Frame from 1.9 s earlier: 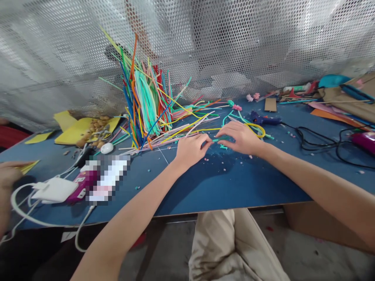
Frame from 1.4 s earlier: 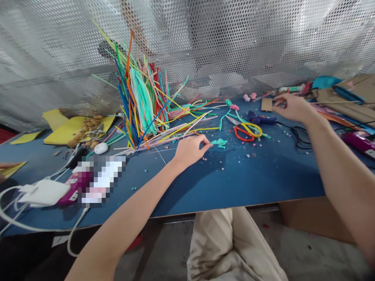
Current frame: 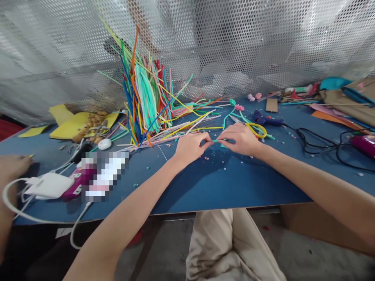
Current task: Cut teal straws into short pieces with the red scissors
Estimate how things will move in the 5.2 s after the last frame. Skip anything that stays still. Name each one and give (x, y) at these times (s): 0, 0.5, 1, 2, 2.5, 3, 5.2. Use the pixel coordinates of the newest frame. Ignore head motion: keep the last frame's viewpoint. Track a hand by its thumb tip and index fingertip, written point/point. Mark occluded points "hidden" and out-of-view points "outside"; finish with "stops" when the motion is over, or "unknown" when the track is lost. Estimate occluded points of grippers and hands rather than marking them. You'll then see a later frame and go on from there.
dark blue glue gun: (267, 120) (267, 120) (267, 120) (267, 120) (268, 116) (302, 95) hidden
thin wire stem with teal-wrapped end: (216, 141) (217, 140) (216, 143) (219, 147) (221, 149) (220, 149) (220, 145)
right hand: (220, 142)/(218, 143) (222, 140)/(219, 139) (219, 143)/(218, 144) (269, 114)/(273, 103) (267, 120)/(269, 112) (293, 104)/(296, 100) unknown

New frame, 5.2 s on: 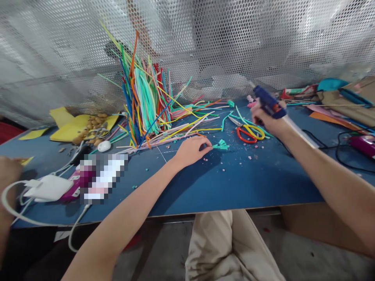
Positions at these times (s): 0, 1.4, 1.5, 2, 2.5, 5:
thin wire stem with teal-wrapped end: (219, 147) (222, 153) (223, 154) (220, 151) (222, 153) (222, 153)
left hand: (212, 148)/(210, 148) (215, 153)/(212, 154) (216, 154)/(213, 154) (214, 153)/(213, 154) (209, 145)/(209, 148) (185, 106)/(183, 107)

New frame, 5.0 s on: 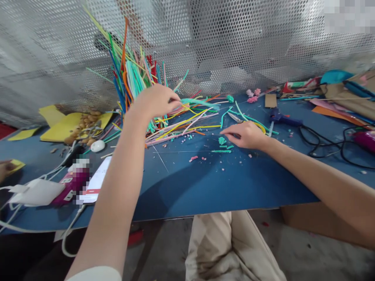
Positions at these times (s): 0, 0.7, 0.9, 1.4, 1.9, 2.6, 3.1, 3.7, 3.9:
long teal pipe cleaner: (198, 102) (216, 117) (216, 116) (225, 98) (268, 65) (254, 110) (239, 116) (245, 113) (252, 110)
left hand: (181, 102)/(179, 103) (203, 119)/(203, 120) (193, 121)/(192, 123) (202, 121)/(198, 121) (223, 143)/(223, 145) (209, 133)/(210, 135) (212, 138)/(214, 143) (213, 135)/(216, 142) (213, 135)/(215, 142)
right hand: (228, 136)/(221, 134) (245, 118)/(236, 118) (248, 116)/(242, 117) (257, 103)/(255, 105) (264, 94)/(262, 97) (220, 129)/(220, 131) stops

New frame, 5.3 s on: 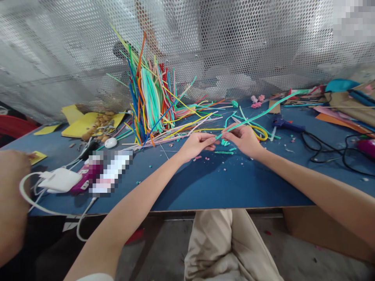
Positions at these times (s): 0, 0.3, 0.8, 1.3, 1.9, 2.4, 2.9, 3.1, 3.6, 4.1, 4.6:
scissors with red and yellow handles: (257, 132) (257, 132) (257, 132) (246, 130) (256, 115) (232, 135) (228, 139) (228, 141) (225, 142) (224, 142) (252, 121)
long teal pipe cleaner: (259, 116) (256, 115) (253, 106) (223, 83) (205, 103) (208, 76) (236, 97) (225, 107) (239, 101) (218, 113) (217, 122)
left hand: (218, 140)/(219, 139) (219, 143)/(219, 143) (218, 140)/(217, 142) (209, 129)/(209, 131) (203, 124)/(204, 125) (203, 124)/(207, 125) (211, 131)/(215, 135) (211, 134)/(215, 137) (211, 134)/(214, 139) (210, 133)/(213, 138) (214, 137)/(211, 142)
right hand: (222, 136)/(223, 135) (222, 135)/(223, 134) (225, 132)/(222, 133) (248, 136)/(253, 132) (247, 120)/(256, 123) (226, 142)/(238, 138) (222, 148)/(232, 146) (222, 152)/(231, 148) (221, 153)/(231, 150) (217, 150)/(231, 150) (246, 125)/(258, 124)

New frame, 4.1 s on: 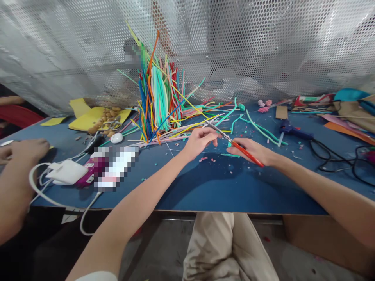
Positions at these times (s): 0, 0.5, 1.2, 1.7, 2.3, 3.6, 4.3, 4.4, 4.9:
scissors with red and yellow handles: (234, 144) (261, 125) (278, 127) stops
long teal pipe cleaner: (229, 115) (226, 124) (226, 124) (226, 124) (226, 124) (226, 124) (227, 120) (226, 120) (228, 73)
left hand: (219, 135)/(221, 140) (222, 139)/(217, 143) (224, 145)/(223, 145) (210, 132)/(210, 136) (215, 129)/(214, 129) (216, 118)/(215, 120) (211, 127)/(210, 126) (210, 126)/(209, 126) (210, 110)/(211, 111)
right hand: (225, 152)/(239, 153) (253, 129)/(265, 129) (226, 145)/(222, 144) (238, 141)/(233, 142) (239, 145)/(237, 147) (245, 130)/(240, 130) (243, 131)/(239, 131) (243, 131)/(239, 131) (240, 127)/(238, 130)

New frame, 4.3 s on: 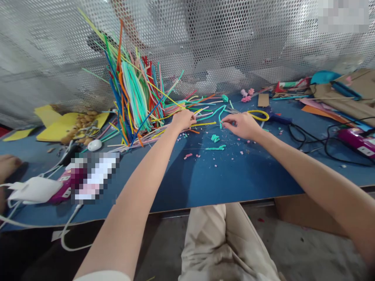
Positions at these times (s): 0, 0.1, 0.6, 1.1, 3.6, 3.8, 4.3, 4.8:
long teal pipe cleaner: (208, 114) (208, 114) (198, 64) (195, 84) (238, 75) (215, 90) (195, 87) (194, 94)
left hand: (195, 123)/(195, 122) (194, 122)/(194, 122) (190, 106)/(191, 106) (205, 114)/(205, 116) (183, 118)/(182, 118) (208, 123)/(210, 121) (210, 131)/(210, 131) (210, 130)/(210, 130)
right hand: (225, 124)/(221, 124) (225, 124)/(221, 124) (221, 121)/(220, 123) (215, 123)/(213, 124) (224, 114)/(227, 119) (214, 127)/(216, 131) (209, 136)/(208, 137) (209, 136)/(215, 130)

